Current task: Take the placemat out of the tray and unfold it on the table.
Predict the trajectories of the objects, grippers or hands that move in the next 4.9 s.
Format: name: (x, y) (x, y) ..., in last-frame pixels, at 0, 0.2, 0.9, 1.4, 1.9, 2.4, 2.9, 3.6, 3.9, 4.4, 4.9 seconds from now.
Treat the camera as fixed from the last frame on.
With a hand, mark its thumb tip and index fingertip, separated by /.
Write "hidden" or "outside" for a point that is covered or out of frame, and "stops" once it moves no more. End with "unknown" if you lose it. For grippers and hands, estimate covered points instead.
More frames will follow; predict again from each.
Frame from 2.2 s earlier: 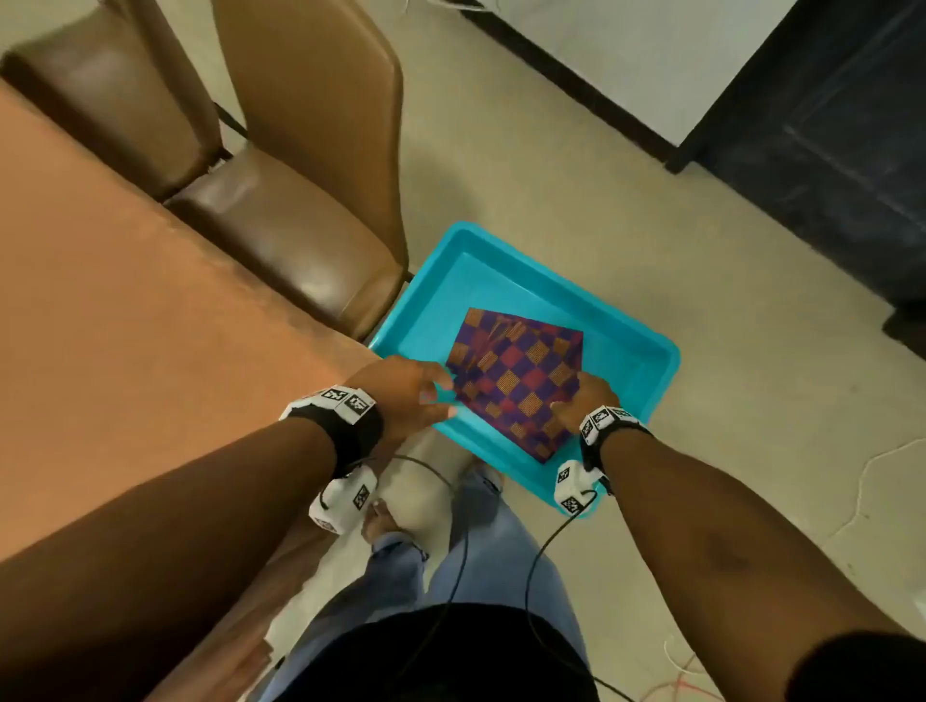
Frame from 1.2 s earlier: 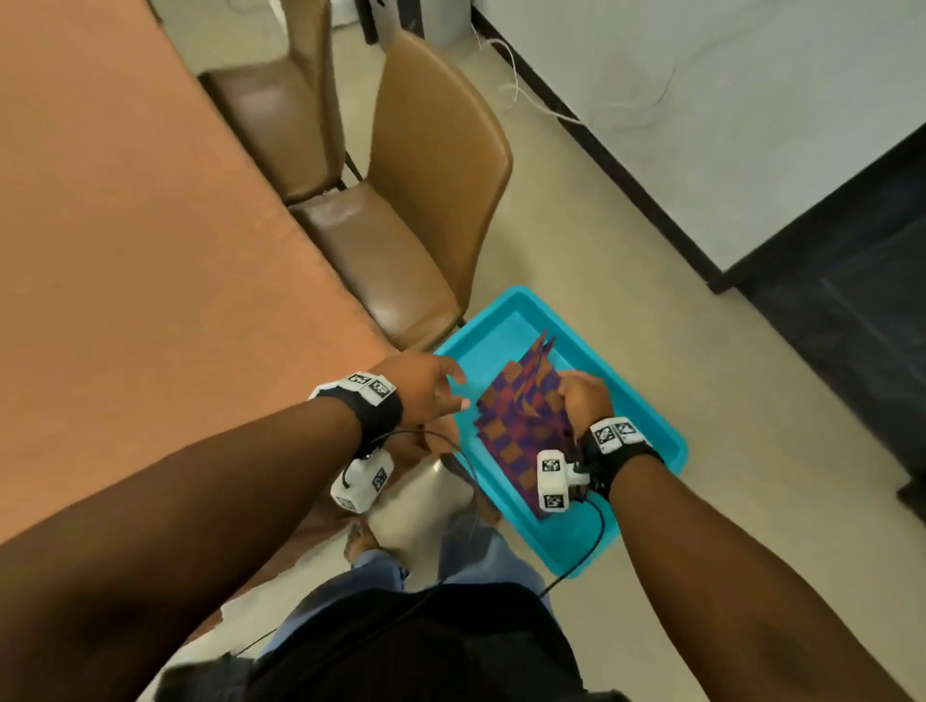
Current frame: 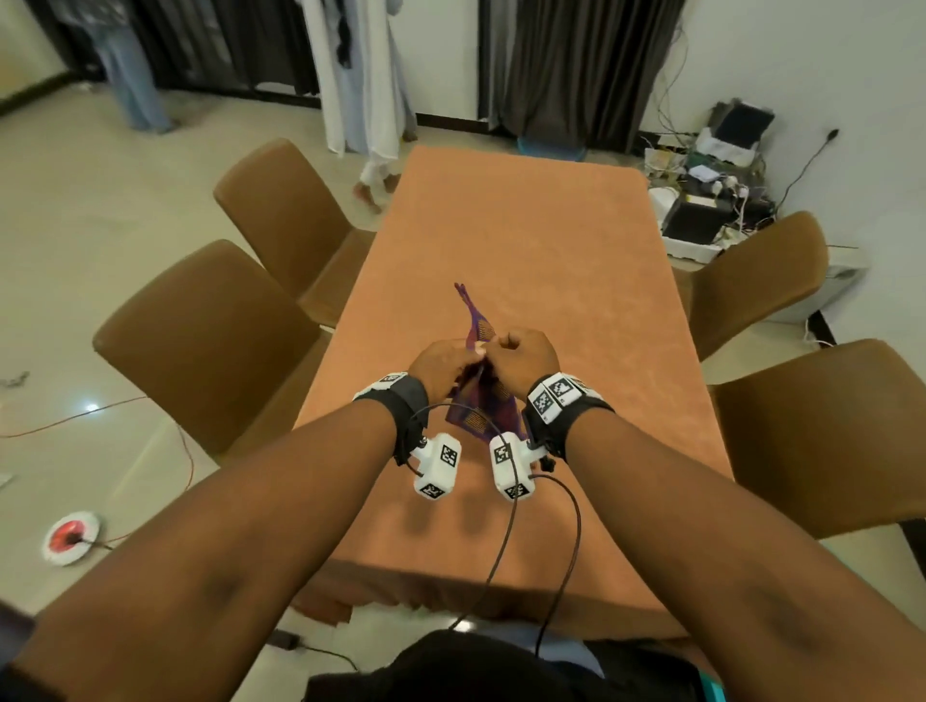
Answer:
purple and orange checkered placemat: (479, 379) (444, 381) (432, 373) (425, 373) (430, 354) (421, 355) (424, 346) (416, 382) (411, 386) (417, 378) (417, 378)
left hand: (481, 351)/(484, 366) (458, 331)/(454, 347) (387, 283)/(385, 303) (368, 305)/(364, 303) (371, 283)/(368, 286) (356, 336)/(356, 337) (358, 316)/(356, 318) (319, 447)/(321, 432) (332, 474)/(306, 458) (581, 572)/(561, 555) outside
right hand: (478, 345)/(493, 362) (441, 374)/(446, 378) (459, 340)/(465, 339) (476, 325)/(479, 313) (470, 296)/(476, 296) (473, 337)/(469, 335) (472, 328)/(471, 324) (441, 453)/(448, 452) (434, 481)/(455, 484) (644, 612)/(648, 606) outside

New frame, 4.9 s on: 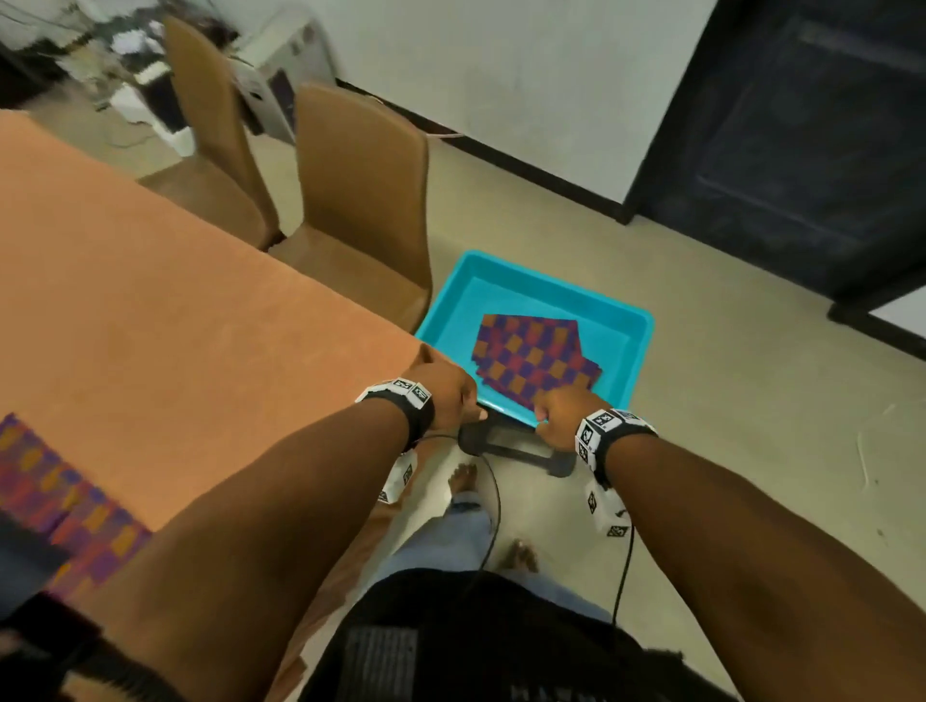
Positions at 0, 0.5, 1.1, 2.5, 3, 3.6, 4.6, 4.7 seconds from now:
purple and orange checkered placemat: (532, 362) (530, 349) (521, 326) (203, 323) (192, 344) (231, 351) (262, 344) (262, 335)
left hand: (478, 419)/(455, 418) (524, 377)/(511, 374) (503, 352)/(491, 353) (122, 297)/(119, 294) (139, 356)/(118, 338) (248, 378)/(224, 356) (204, 369)/(163, 356) (205, 364)/(161, 330)
right hand: (536, 427)/(540, 421) (552, 364)/(560, 353) (544, 335)/(549, 342) (196, 303)/(182, 301) (188, 310)/(181, 310) (250, 336)/(247, 300) (273, 283)/(260, 285) (292, 295)/(270, 297)

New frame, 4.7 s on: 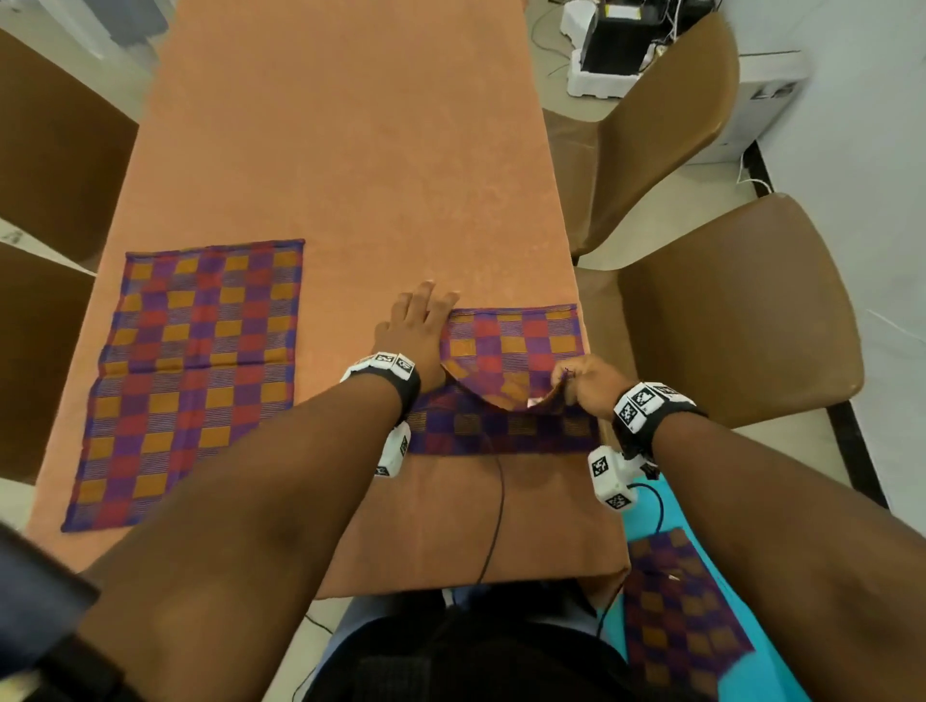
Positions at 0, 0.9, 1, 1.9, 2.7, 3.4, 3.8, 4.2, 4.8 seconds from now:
purple and orange checkered placemat: (506, 379) (491, 388) (485, 377) (483, 305) (483, 350) stops
purple and orange checkered placemat: (680, 615) (680, 615) (680, 615) (680, 615) (680, 615) (680, 615) (680, 615) (679, 644) (669, 646)
left hand: (450, 372)/(450, 308) (430, 298)/(419, 293) (424, 281)/(414, 278) (418, 339)/(431, 288) (411, 469)/(398, 462) (514, 611)/(498, 600) outside/(686, 677) outside/(666, 668) (656, 691)/(641, 666)
right hand: (573, 396)/(559, 391) (563, 291)/(572, 299) (542, 294)/(557, 289) (512, 386)/(517, 346) (561, 459)/(574, 456) (606, 666)/(624, 668) outside outside/(720, 683) (705, 685)/(713, 673)

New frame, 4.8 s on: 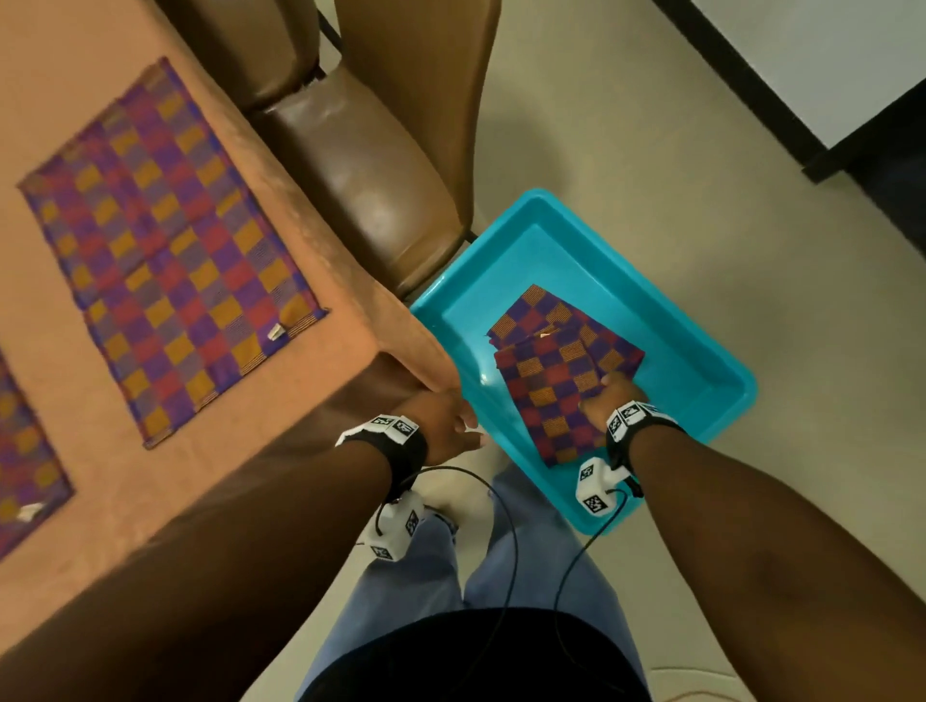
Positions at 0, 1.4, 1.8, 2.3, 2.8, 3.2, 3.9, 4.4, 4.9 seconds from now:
purple and orange checkered placemat: (557, 391) (18, 387) outside outside outside outside outside outside outside
left hand: (488, 437)/(479, 424) outside outside outside outside outside outside outside outside
right hand: (584, 403)/(600, 388) outside outside outside outside outside outside outside outside

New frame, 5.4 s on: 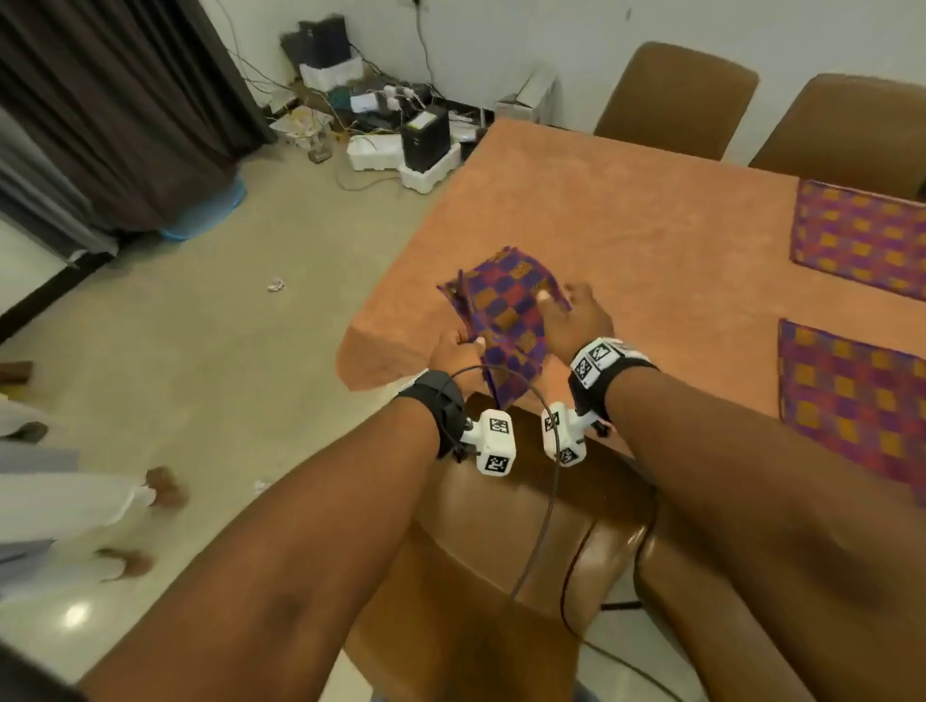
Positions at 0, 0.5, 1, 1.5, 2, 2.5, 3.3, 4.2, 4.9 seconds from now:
purple and orange checkered placemat: (506, 311) (504, 327) (510, 331) (530, 314) (544, 340) (579, 315) (556, 341) (561, 331) (561, 331)
left hand: (485, 349)/(480, 352) (411, 288)/(443, 325) (472, 286)/(467, 321) (468, 261)/(466, 267) (458, 296)/(467, 283) (478, 286)/(458, 257) (464, 291)/(450, 284) (531, 377)/(543, 336) (611, 499)/(646, 436)
right hand: (542, 295)/(563, 289) (437, 302)/(464, 315) (465, 304)/(455, 308) (614, 286)/(600, 287) (638, 363)/(635, 369) (665, 363)/(671, 362) (655, 357)/(663, 385) (552, 382)/(580, 341) (655, 533)/(739, 479)

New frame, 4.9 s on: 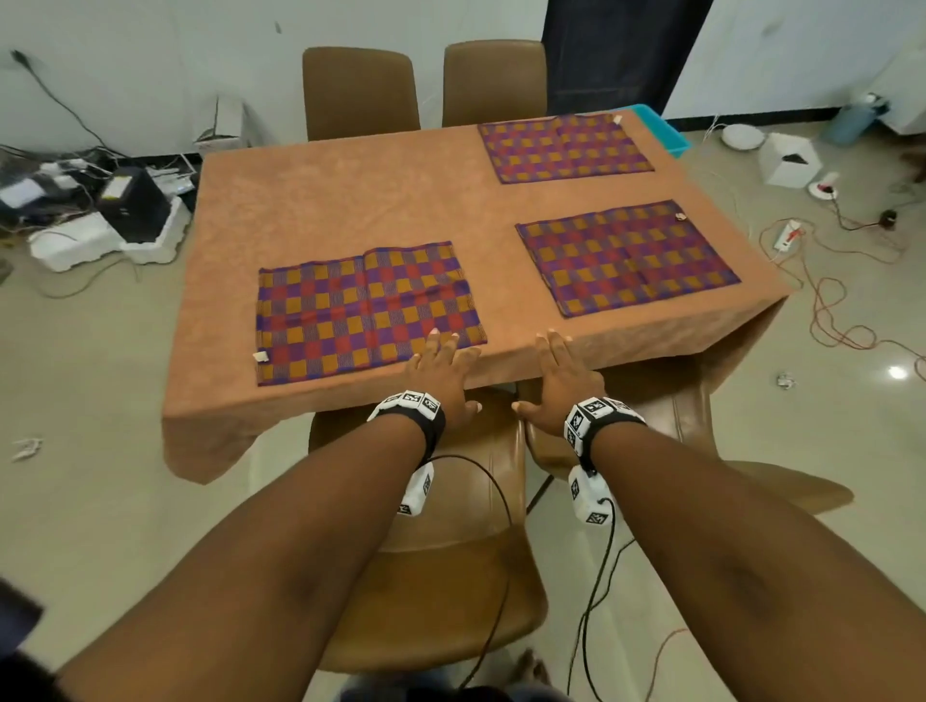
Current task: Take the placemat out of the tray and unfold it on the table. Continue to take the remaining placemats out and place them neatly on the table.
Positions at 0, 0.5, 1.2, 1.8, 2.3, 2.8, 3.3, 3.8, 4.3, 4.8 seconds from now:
left hand: (478, 403)/(474, 346) (389, 345)/(383, 313) (352, 302)/(334, 280) (476, 347)/(468, 341) (905, 519)/(893, 509) outside (921, 409)/(889, 413) outside (828, 120)/(822, 124) (737, 120)/(729, 129)
right hand: (517, 405)/(541, 336) (414, 334)/(438, 295) (372, 284)/(396, 256) (523, 356)/(529, 355) outside outside outside outside (860, 154)/(863, 153) (747, 135)/(746, 137)

